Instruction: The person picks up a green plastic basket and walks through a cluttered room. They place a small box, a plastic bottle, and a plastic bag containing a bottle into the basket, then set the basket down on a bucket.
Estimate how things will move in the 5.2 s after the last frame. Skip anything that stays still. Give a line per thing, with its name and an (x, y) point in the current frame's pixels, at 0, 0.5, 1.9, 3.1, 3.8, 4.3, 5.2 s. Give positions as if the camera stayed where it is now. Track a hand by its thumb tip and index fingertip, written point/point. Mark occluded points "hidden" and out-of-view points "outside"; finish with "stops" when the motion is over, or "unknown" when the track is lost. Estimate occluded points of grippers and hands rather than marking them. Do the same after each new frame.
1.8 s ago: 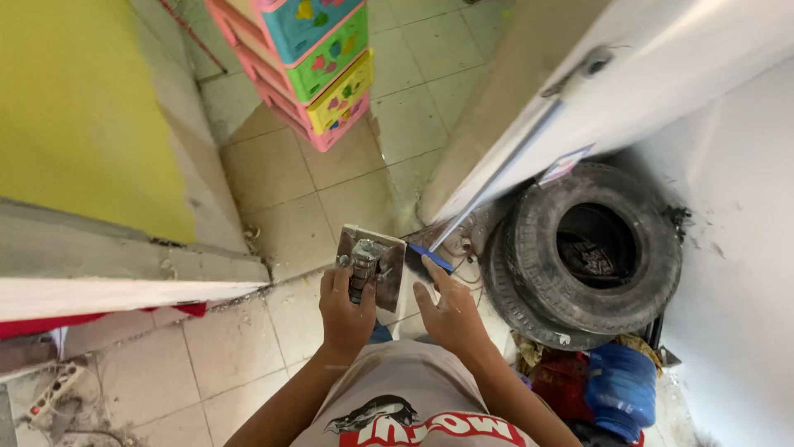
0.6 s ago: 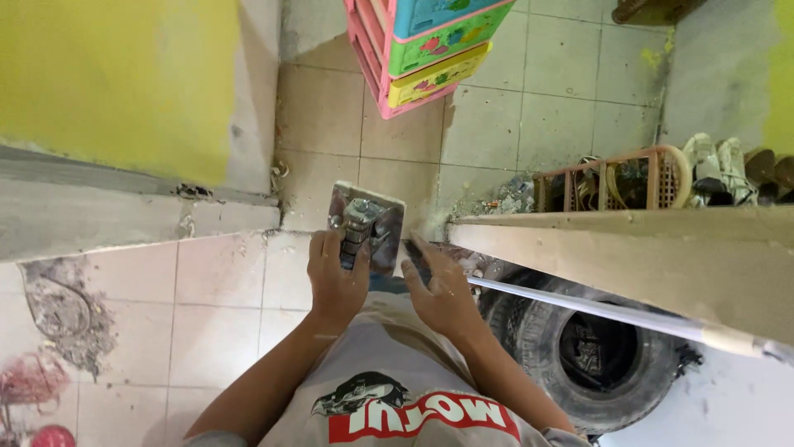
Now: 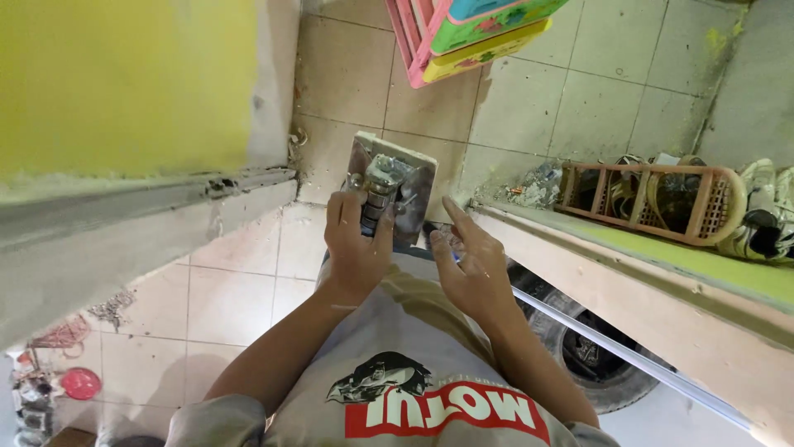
metal sanding tool with red handle: (387, 186) (359, 19) outside outside outside outside outside
left hand: (385, 215)/(369, 197) (359, 71)/(339, 47) outside outside outside outside outside
right hand: (433, 235)/(446, 196) (398, 124)/(417, 84) outside outside outside outside outside

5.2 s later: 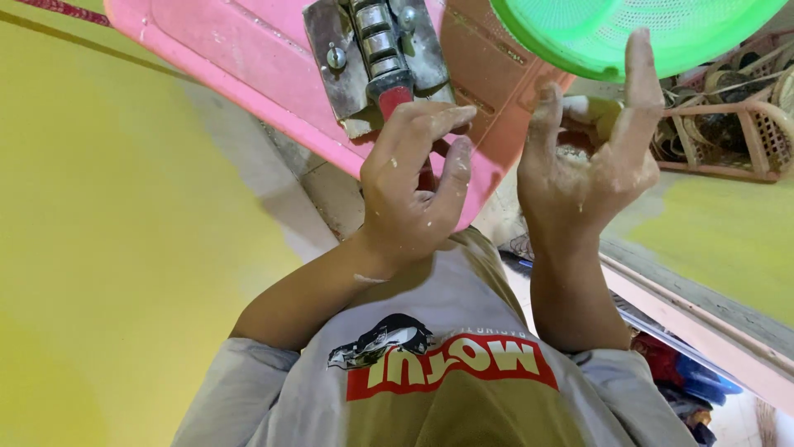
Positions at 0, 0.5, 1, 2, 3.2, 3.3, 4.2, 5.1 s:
green plastic basket: (633, 25) (624, 42) (612, 64) (560, 248) (536, 289) (533, 282) (544, 242) (610, 235)
left hand: (459, 142)/(461, 112) (500, 135)/(503, 100) (511, 148)/(501, 140) (483, 282)/(478, 276) (478, 306)/(479, 299) (473, 300)/(474, 295) (473, 264)/(475, 265) (530, 265)/(531, 267)
right hand: (556, 87)/(633, 54) (568, 96)/(593, 76) (542, 164)/(559, 148) (571, 305)/(633, 306) (511, 328)/(553, 335) (504, 323)/(544, 332) (503, 296)/(522, 296) (577, 295)/(586, 292)

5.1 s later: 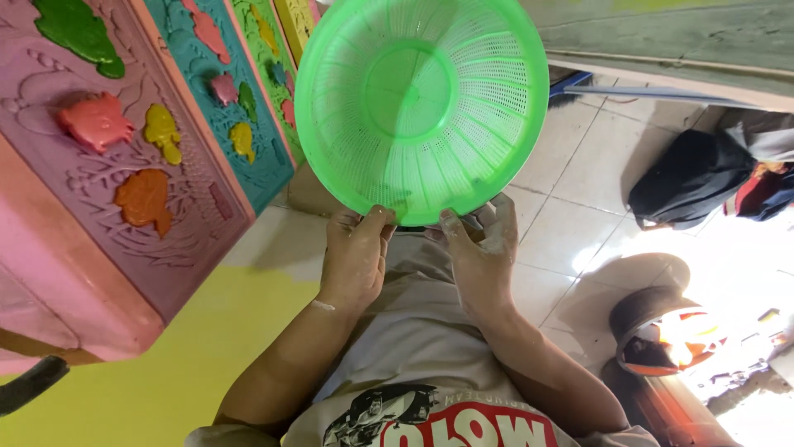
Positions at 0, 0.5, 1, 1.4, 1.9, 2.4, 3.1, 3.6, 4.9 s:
green plastic basket: (421, 102) (477, 42) outside outside outside outside outside outside outside
left hand: (386, 208)/(387, 210) (427, 164)/(428, 154) (431, 95)/(434, 91) (436, 22)/(439, 24) outside outside outside outside outside
right hand: (447, 213)/(467, 190) (498, 166)/(523, 141) (507, 97)/(537, 71) (516, 26)/(543, 0) outside outside outside outside outside

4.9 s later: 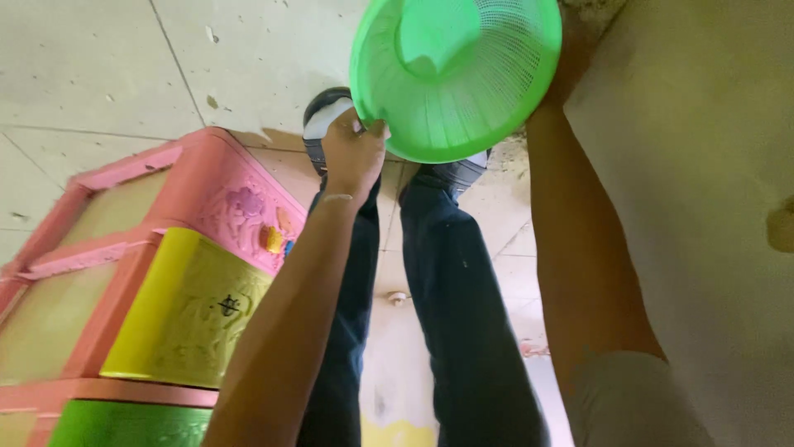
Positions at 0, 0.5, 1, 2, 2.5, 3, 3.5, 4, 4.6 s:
green plastic basket: (454, 60) (442, 66) (433, 81) (408, 34) (391, 42) (384, 21) (389, 42) (364, 181) (328, 356)
small red wrapper strip: hidden hidden hidden (380, 36) (365, 33) (360, 19) (377, 33) (364, 181) (328, 356)
small blue and white box: outside outside outside outside outside outside (364, 36) (345, 160) (312, 300)
left hand: (380, 119)/(379, 127) (378, 131)/(377, 134) (374, 142)/(372, 145) (363, 116)/(362, 122) (342, 114)/(345, 116) (343, 108)/(348, 103) (347, 152)/(351, 134) (324, 279)/(327, 258) (286, 402)/(290, 376)
right hand: (529, 21)/(535, 23) (536, 20)/(541, 19) (546, 30)/(550, 26) outside outside outside (395, 160)/(408, 127) (339, 347)/(348, 313) outside

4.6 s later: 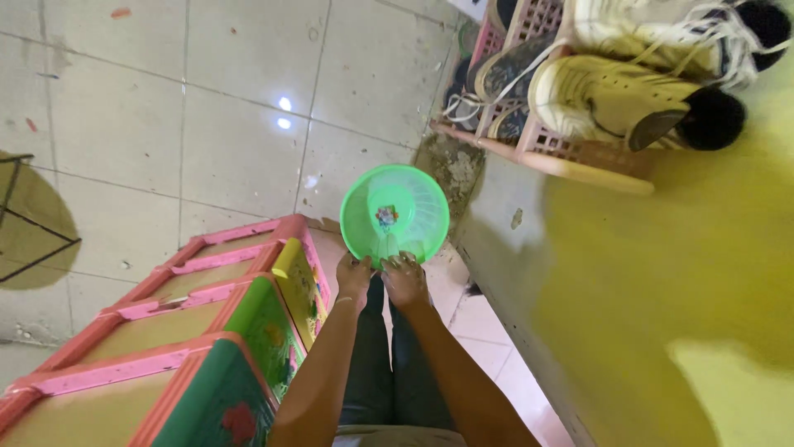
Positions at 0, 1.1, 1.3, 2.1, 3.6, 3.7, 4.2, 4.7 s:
green plastic basket: (395, 216) (346, 199) (326, 195) (223, 152) outside outside outside outside
small red wrapper strip: (395, 216) (342, 210) (325, 210) (259, 196) outside outside outside outside
small blue and white box: (386, 215) (330, 218) (315, 218) (242, 189) outside outside outside outside
left hand: (368, 257)/(368, 252) (332, 260)/(336, 260) (321, 258)/(324, 261) (263, 234)/(270, 229) (18, 93)/(25, 110) outside/(5, 95) outside outside
right hand: (381, 273)/(383, 260) (362, 283)/(354, 267) (356, 279)/(343, 265) (310, 247)/(290, 240) (66, 81)/(49, 67) (43, 50)/(35, 40) outside outside

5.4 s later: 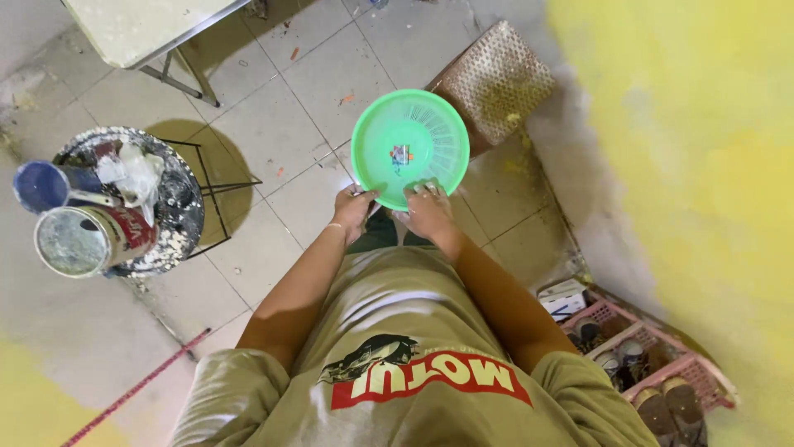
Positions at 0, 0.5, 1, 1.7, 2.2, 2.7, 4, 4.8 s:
green plastic basket: (409, 148) (396, 118) (409, 51) (423, 14) outside outside outside (425, 8)
small red wrapper strip: (406, 156) (391, 133) (402, 63) hidden hidden hidden hidden hidden
small blue and white box: (399, 154) (386, 129) (397, 59) (412, 17) outside outside hidden (416, 4)
left hand: (379, 191)/(376, 188) (365, 161)/(361, 161) (374, 95)/(370, 95) (381, 47)/(375, 52) (353, 6)/(352, 9) outside outside (403, 14)/(397, 11)
right hand: (395, 216)/(407, 193) (386, 167)/(394, 152) (401, 91)/(406, 83) (412, 46)/(421, 43) outside outside outside outside

